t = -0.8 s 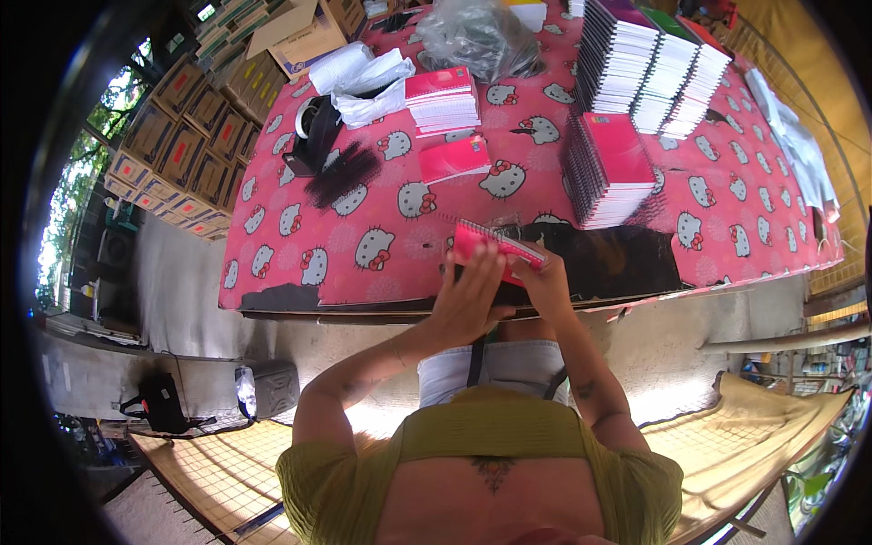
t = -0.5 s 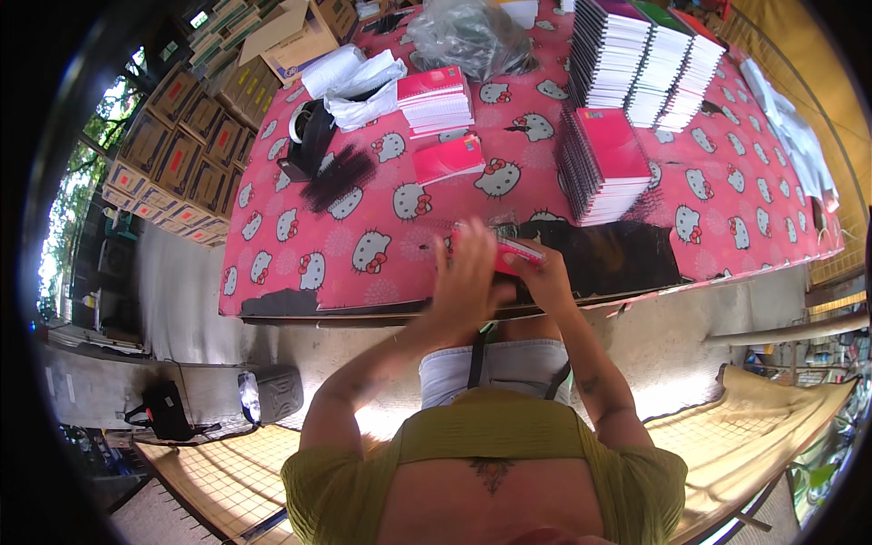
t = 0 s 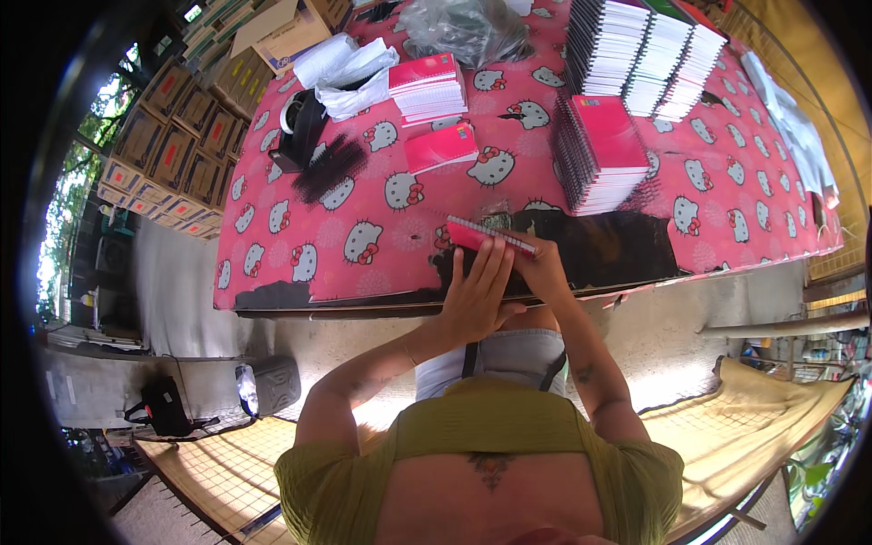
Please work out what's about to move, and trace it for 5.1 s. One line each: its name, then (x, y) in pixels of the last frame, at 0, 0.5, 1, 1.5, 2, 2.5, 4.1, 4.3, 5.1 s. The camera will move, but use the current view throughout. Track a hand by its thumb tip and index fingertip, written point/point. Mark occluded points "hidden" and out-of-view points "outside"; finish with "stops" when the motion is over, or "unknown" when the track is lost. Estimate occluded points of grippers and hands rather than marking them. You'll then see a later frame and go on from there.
pink spiral notebook: (490, 238) (495, 244) (499, 247) (496, 246) (615, 111) (614, 129) stops
pink notebook: (440, 146) (440, 146) (440, 146) (440, 146) (440, 146) (440, 146) (490, 220) (491, 220) (486, 228)
black spiral binding coil: hidden hidden hidden hidden hidden hidden (329, 170) (405, 199) (433, 217)
left hand: (528, 293)/(504, 232) (511, 249)/(514, 230) (508, 246)/(512, 238) (503, 251)/(510, 235) (579, 130)/(598, 123) (520, 142)/(528, 126) (346, 176)/(341, 163) (407, 203)/(405, 189) (444, 225)/(444, 206)
right hand: (505, 250)/(499, 229) (501, 254)/(499, 237) (538, 249)/(533, 240) (528, 246)/(528, 235) (633, 170)/(647, 143) (687, 272)/(714, 207) (501, 228)/(498, 213) (500, 228)/(493, 210) (502, 232)/(493, 217)

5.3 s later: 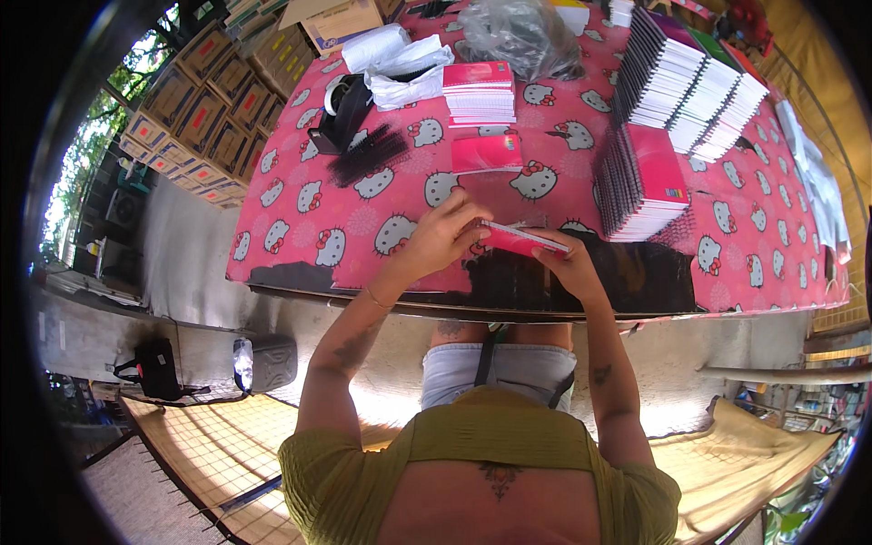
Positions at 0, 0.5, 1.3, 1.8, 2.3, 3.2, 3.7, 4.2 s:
pink notebook: (520, 241) (520, 239) (526, 254) (527, 256) (525, 259) (525, 254) (520, 254) (519, 260)
black spiral binding coil: (470, 218) (473, 206) (519, 231) (524, 241) (527, 250) (526, 246) (522, 245) (519, 251)
left hand: (483, 227)/(483, 215) (515, 253)/(494, 205) (530, 268)/(506, 203) (532, 257)/(526, 221) (519, 260)/(518, 240) (522, 262)/(525, 220) (533, 291)/(519, 235) (538, 303)/(533, 247)
right hand: (534, 250)/(526, 233) (533, 249)/(529, 226) (529, 262)/(521, 240) (532, 265)/(525, 245) (529, 267)/(523, 250) (528, 258)/(523, 242) (523, 261)/(519, 239) (523, 263)/(517, 247)

